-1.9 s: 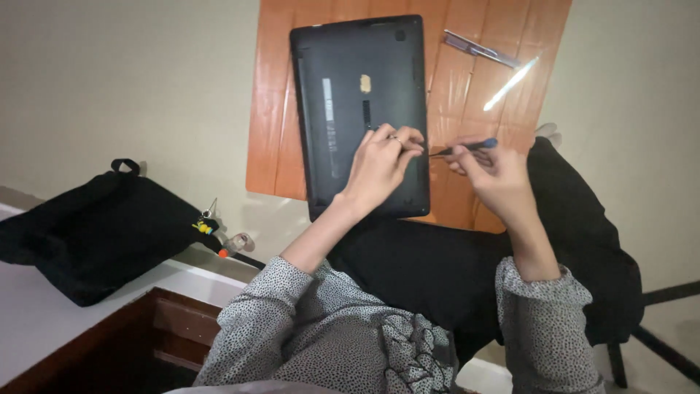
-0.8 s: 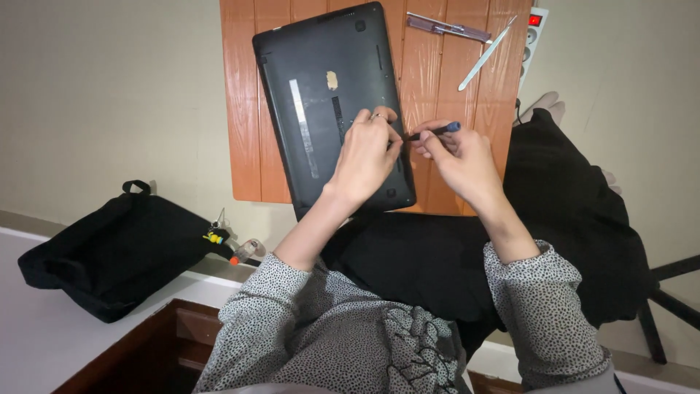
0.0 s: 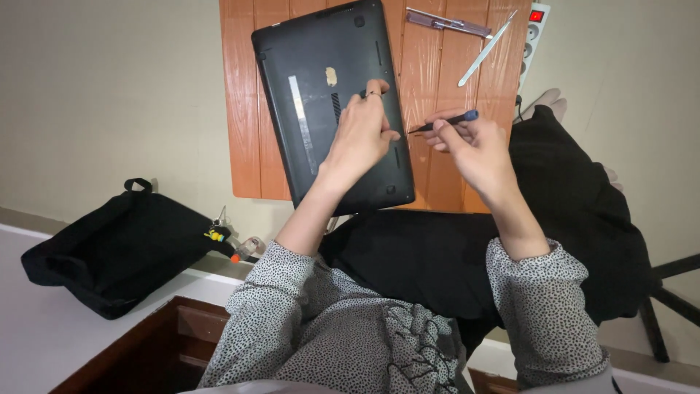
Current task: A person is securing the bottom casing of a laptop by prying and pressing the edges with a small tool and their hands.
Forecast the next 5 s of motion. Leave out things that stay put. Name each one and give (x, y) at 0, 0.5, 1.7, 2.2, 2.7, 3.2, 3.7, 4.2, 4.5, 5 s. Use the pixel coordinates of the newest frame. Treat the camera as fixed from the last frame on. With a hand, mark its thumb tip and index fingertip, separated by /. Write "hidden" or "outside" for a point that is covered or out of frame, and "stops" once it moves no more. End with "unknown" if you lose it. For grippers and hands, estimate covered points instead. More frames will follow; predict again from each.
black screwdriver with blue cap: (444, 124) (433, 129) (435, 126) (437, 126) (440, 128) (528, 92) (504, 100) (467, 113) (440, 122) (438, 124)
left hand: (394, 140)/(385, 92) (395, 142)/(386, 92) (397, 140)/(389, 63) (397, 141)/(397, 125) (395, 147)/(391, 141) (413, 124)/(401, 110) (395, 135)/(387, 136) (402, 135)/(391, 138) (395, 135)/(387, 139) (388, 135)/(392, 128)
right hand: (439, 121)/(427, 119) (428, 129)/(416, 127) (429, 127)/(420, 126) (431, 127)/(421, 124) (437, 126)/(428, 124) (522, 91)/(510, 93) (499, 99)/(488, 95) (464, 116)/(452, 112) (432, 123)/(422, 121) (429, 124)/(420, 127)

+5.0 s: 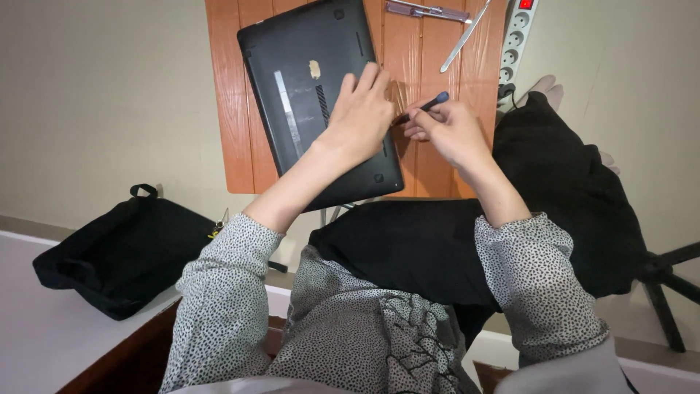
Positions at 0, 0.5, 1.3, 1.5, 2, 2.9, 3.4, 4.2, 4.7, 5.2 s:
black screwdriver with blue cap: (420, 109) (430, 104) (411, 111) (408, 112) (410, 120) (401, 118) (395, 116) (394, 119) (416, 127) (408, 117)
left hand: (374, 124)/(377, 117) (377, 118)/(378, 110) (378, 110)/(373, 109) (379, 109)/(376, 106) (383, 130)/(384, 121) (386, 131)/(379, 126) (384, 127)/(381, 127) (385, 126)/(381, 126) (386, 130)/(384, 127) (372, 121)/(387, 118)
right hand: (411, 110)/(403, 113) (425, 101)/(414, 107) (403, 116)/(400, 114) (398, 117)/(397, 117) (393, 116)/(417, 140) (392, 124)/(393, 118) (399, 118)/(387, 107) (396, 122)/(388, 116) (396, 123)/(425, 132) (409, 118)/(418, 114)

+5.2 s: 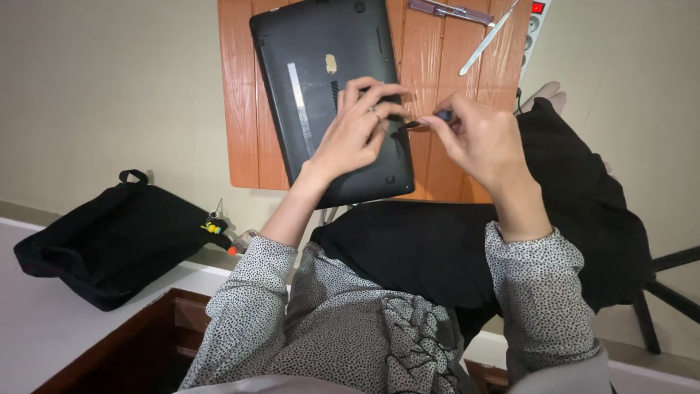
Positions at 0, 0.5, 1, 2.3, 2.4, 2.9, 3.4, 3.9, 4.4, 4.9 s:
black laptop: (331, 95) (331, 95) (331, 95) (331, 95) (331, 95) (336, 101) (326, 92) (327, 49) (322, 51) (322, 51)
black screwdriver with blue cap: (427, 120) (444, 119) (460, 110) (484, 89) (485, 82) (397, 210) (399, 201) (456, 98) (413, 132) (379, 157)
left hand: (388, 122)/(404, 120) (373, 117)/(386, 127) (377, 128)/(394, 132) (379, 137)/(387, 125) (373, 134)/(384, 119) (263, 42)/(255, 34) (246, 5)/(251, 4) (252, 57)/(253, 52) (341, 165)/(341, 162) (344, 170)/(344, 163)
right hand: (427, 122)/(437, 118) (444, 96)/(474, 133) (471, 81)/(491, 134) (505, 67)/(506, 118) (504, 68)/(506, 112) (402, 184)/(407, 198) (407, 182)/(412, 193) (470, 89)/(472, 99) (417, 132)/(418, 119) (387, 164)/(380, 155)

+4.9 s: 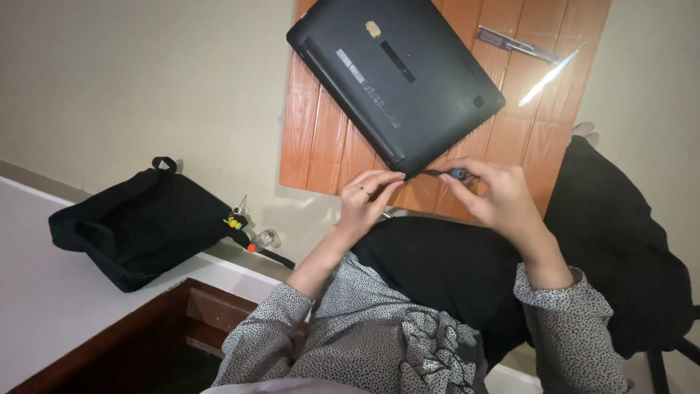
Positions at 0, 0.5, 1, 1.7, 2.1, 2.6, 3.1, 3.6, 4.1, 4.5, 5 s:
black laptop: (396, 69) (396, 69) (396, 69) (396, 69) (396, 69) (396, 69) (396, 69) (396, 69) (396, 69) (403, 60) (409, 54)
black screwdriver with blue cap: (440, 173) (443, 173) (439, 176) (431, 176) (430, 176) (427, 183) (427, 176) (427, 175) (432, 172) (450, 160) (473, 152)
left hand: (400, 181)/(403, 174) (397, 177)/(391, 155) (402, 176)/(394, 148) (401, 177)/(390, 138) (397, 178)/(354, 131) (395, 178)/(352, 130) (395, 177)/(354, 132) (393, 178)/(354, 132) (393, 178)/(352, 131) (407, 175)/(354, 119) (428, 156)/(403, 94)
right hand: (447, 181)/(441, 171) (449, 181)/(444, 172) (445, 184)/(438, 175) (436, 185)/(429, 176) (436, 185)/(428, 175) (435, 189)/(427, 180) (436, 185)/(428, 176) (434, 183)/(427, 173) (437, 177)/(431, 168) (454, 165)/(450, 159) (478, 153)/(477, 152)

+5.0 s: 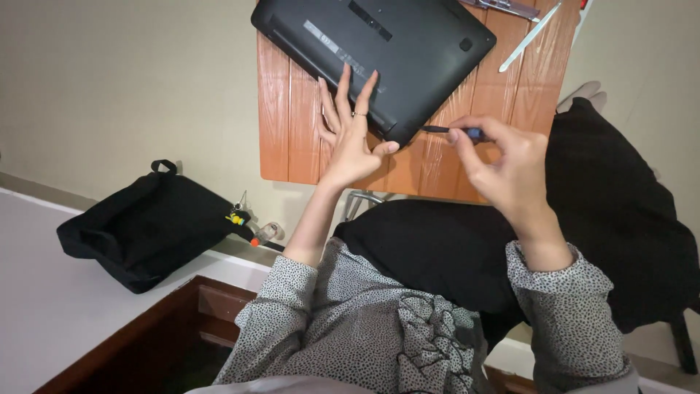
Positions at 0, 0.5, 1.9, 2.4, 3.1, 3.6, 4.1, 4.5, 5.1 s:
black laptop: (373, 31) (373, 26) (372, 28) (373, 35) (367, 75) stops
black screwdriver with blue cap: (448, 130) (463, 123) (429, 149) (426, 158) (458, 182) (454, 184) (460, 192) (458, 177) (454, 187)
left hand: (408, 138)/(375, 74) (407, 141)/(376, 71) (401, 147)/(379, 71) (406, 156)/(384, 89) (435, 168)/(404, 119) (442, 171)/(437, 160) stops
right hand: (454, 131)/(453, 130) (468, 119)/(472, 123) (433, 156)/(429, 149) (425, 162)/(435, 160) (450, 187)/(476, 202) (442, 196)/(469, 204) (441, 187)/(463, 168) (460, 189)/(465, 195) (444, 191)/(465, 202)

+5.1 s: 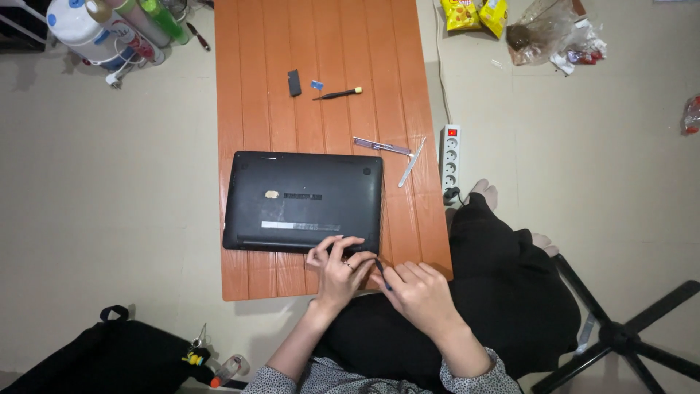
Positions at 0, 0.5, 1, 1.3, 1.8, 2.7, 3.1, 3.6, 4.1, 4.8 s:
left hand: (372, 257)/(371, 256) (371, 256)/(373, 255) (368, 255)/(374, 255) (366, 254)/(379, 258) (373, 255)/(380, 256) (370, 268)/(373, 247) (364, 260)/(356, 223) stops
right hand: (375, 276)/(393, 282) (377, 274)/(384, 271) (378, 273)/(388, 274) (378, 273)/(387, 275) (387, 269)/(389, 272) (376, 259)/(376, 253) (379, 260)/(384, 263) (381, 256)/(377, 251) (384, 262)/(382, 260) (381, 258)/(384, 255)

